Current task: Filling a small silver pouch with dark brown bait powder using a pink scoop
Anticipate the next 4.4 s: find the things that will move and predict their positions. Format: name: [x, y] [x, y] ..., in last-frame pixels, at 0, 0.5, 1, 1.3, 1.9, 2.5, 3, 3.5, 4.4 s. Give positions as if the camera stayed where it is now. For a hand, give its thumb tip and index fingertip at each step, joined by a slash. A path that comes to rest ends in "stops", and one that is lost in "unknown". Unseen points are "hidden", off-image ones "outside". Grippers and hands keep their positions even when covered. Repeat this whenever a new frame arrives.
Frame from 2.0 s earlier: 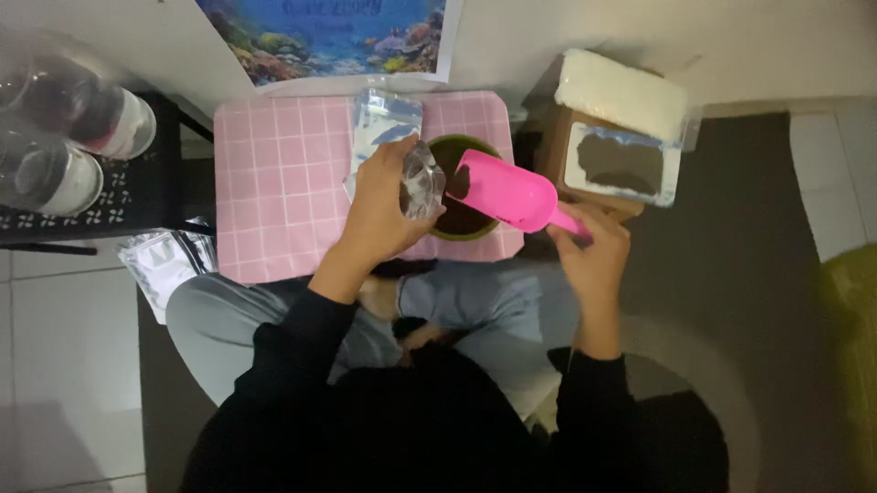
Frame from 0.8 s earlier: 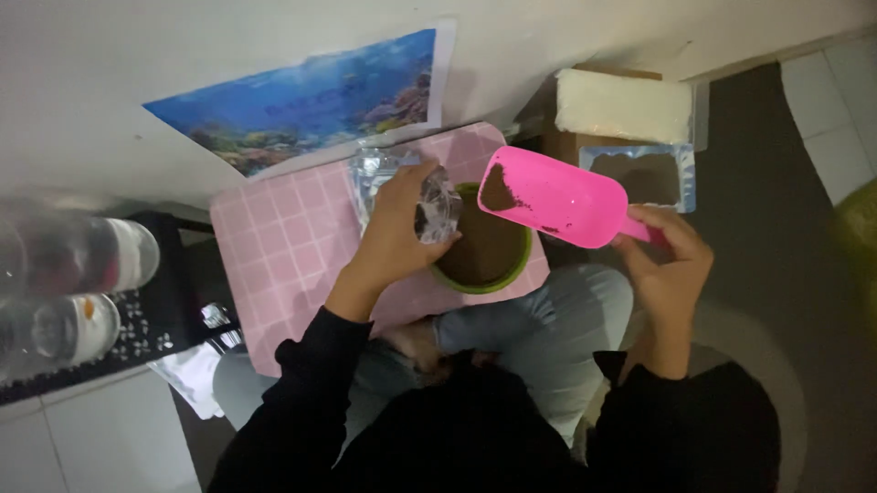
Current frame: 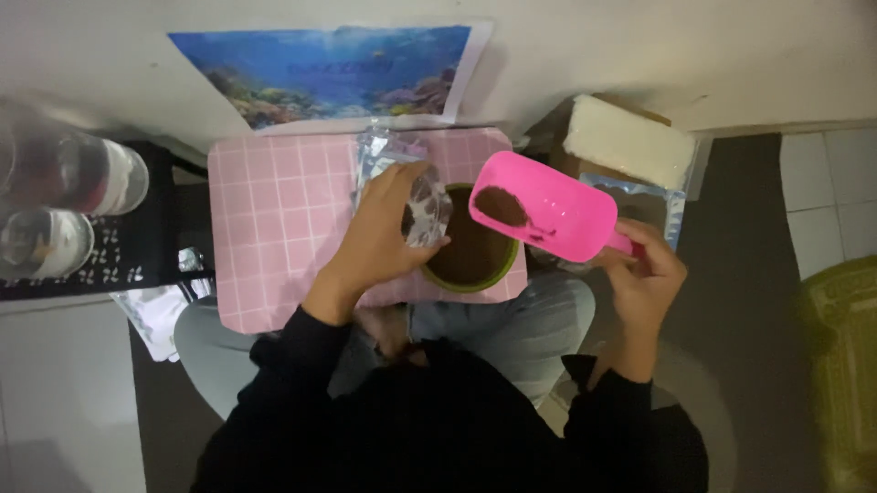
pink plastic scoop: [548, 208] [543, 211] [541, 219] [531, 221] [524, 224] [526, 222] [522, 226] stops
left hand: [451, 239]/[430, 163] [452, 252]/[434, 171] [450, 251]/[436, 168] [454, 251]/[441, 171] stops
right hand: [593, 243]/[611, 229] [590, 242]/[610, 227] [594, 247]/[611, 235] [589, 246]/[605, 233] [584, 245]/[592, 233] [590, 247]/[596, 238] stops

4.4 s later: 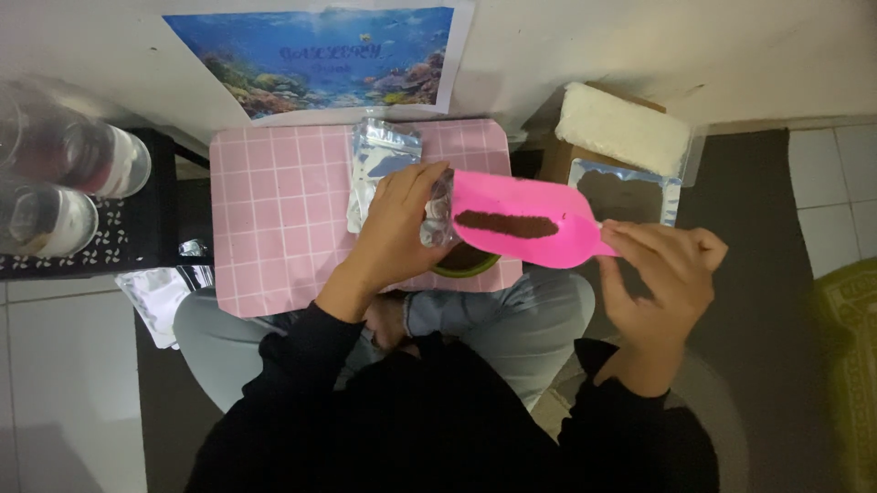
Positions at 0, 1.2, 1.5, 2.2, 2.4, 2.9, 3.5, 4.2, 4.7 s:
pink plastic scoop: [529, 222] [530, 222] [529, 224] [529, 222] [520, 226] [516, 229] [517, 230] [518, 225] [513, 230]
right hand: [593, 244]/[604, 234] [598, 246]/[603, 237] [595, 248]/[602, 237] [593, 248]/[599, 239] [582, 250]/[587, 245] [586, 251]/[585, 248] [583, 248]/[583, 241] stops

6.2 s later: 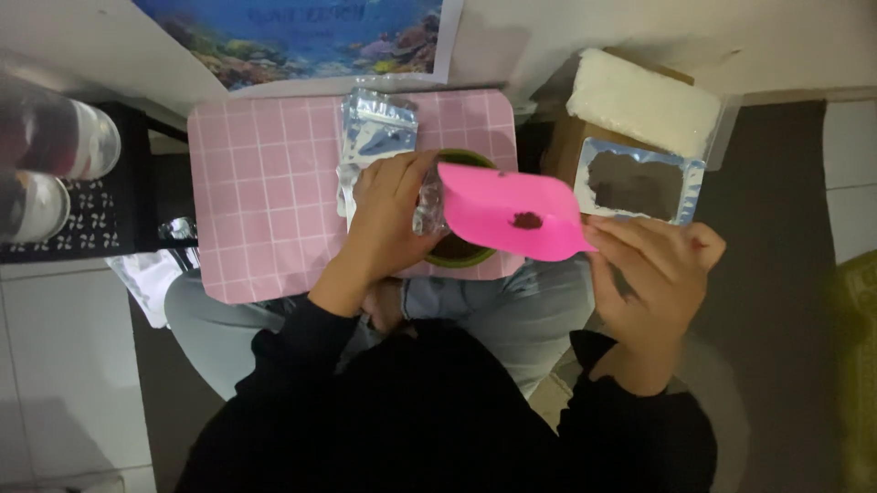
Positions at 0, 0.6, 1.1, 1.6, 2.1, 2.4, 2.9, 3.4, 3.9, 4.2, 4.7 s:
pink plastic scoop: [515, 212] [519, 210] [514, 216] [511, 222] [546, 209] [525, 218] [500, 209] [523, 219] [532, 199] [533, 195] [520, 206]
small open silver pouch: [428, 200] [431, 200] [431, 205] [429, 210] [404, 202] [391, 204] [396, 204] [395, 200] [401, 201] [410, 205] [414, 201]
left hand: [446, 223]/[440, 155] [446, 225]/[439, 155] [444, 229]/[439, 155] [451, 226]/[437, 159] [425, 227]/[396, 146] [421, 231]/[384, 151] [427, 229]/[390, 152] [425, 228]/[389, 151] [430, 233]/[397, 151] [436, 234]/[408, 153] [437, 227]/[423, 153]
right hand: [587, 237]/[584, 231] [590, 230]/[588, 226] [587, 230]/[582, 228] [589, 239]/[579, 228] [606, 244]/[619, 220] [575, 241]/[573, 228] [544, 231]/[538, 215] [569, 249]/[574, 229] [574, 241]/[594, 224] [578, 237]/[600, 219] [588, 234]/[599, 218]

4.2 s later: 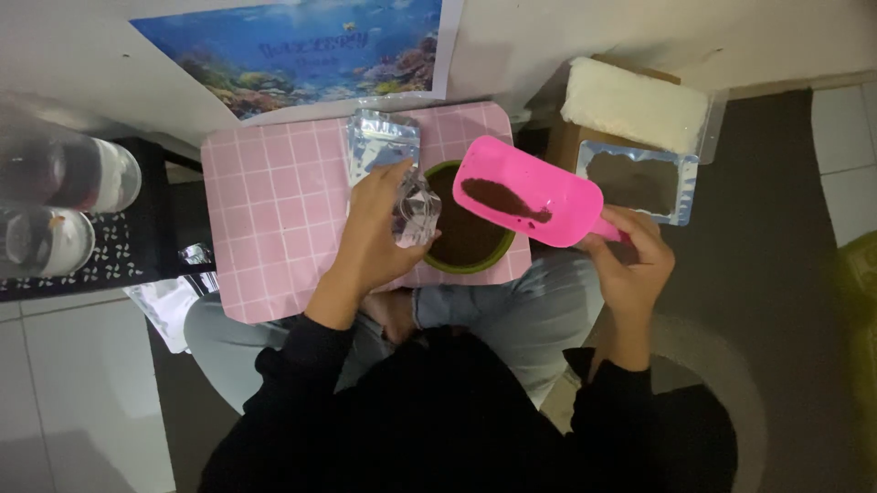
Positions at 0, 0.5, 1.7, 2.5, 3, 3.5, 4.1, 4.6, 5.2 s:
pink plastic scoop: [533, 194] [521, 203] [515, 208] stops
left hand: [443, 236]/[413, 160] [443, 230]/[427, 159] [444, 231]/[432, 158] stops

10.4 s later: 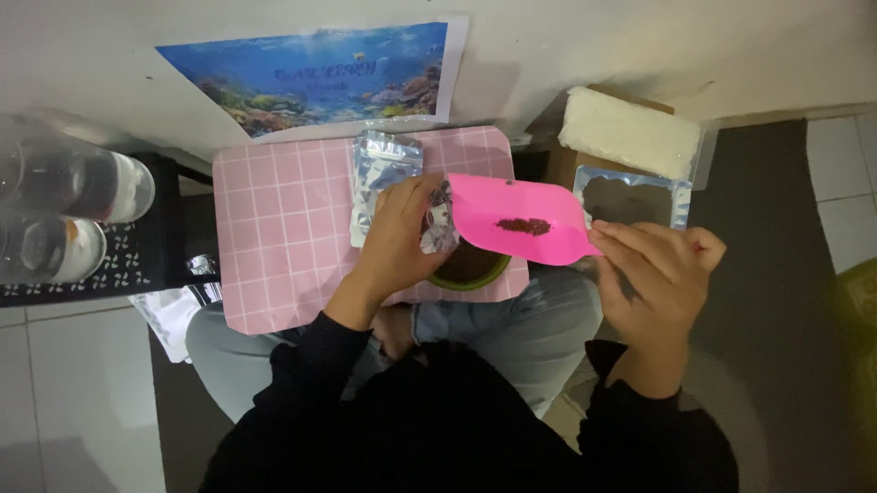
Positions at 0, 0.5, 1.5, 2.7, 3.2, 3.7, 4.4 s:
pink plastic scoop: [522, 220] [513, 229] [542, 233] [517, 229] [528, 229] [526, 215] [523, 227]
left hand: [452, 242]/[445, 176] [456, 243]/[443, 174] [446, 253]/[427, 186] [444, 248]/[420, 181] [444, 242]/[417, 175] [447, 251]/[426, 178] [451, 249]/[436, 179]
right hand: [595, 242]/[591, 235] [587, 244]/[577, 241] [588, 268]/[606, 243] [562, 255]/[563, 236] [572, 265]/[582, 244] [575, 252]/[592, 234] [588, 250]/[594, 234]

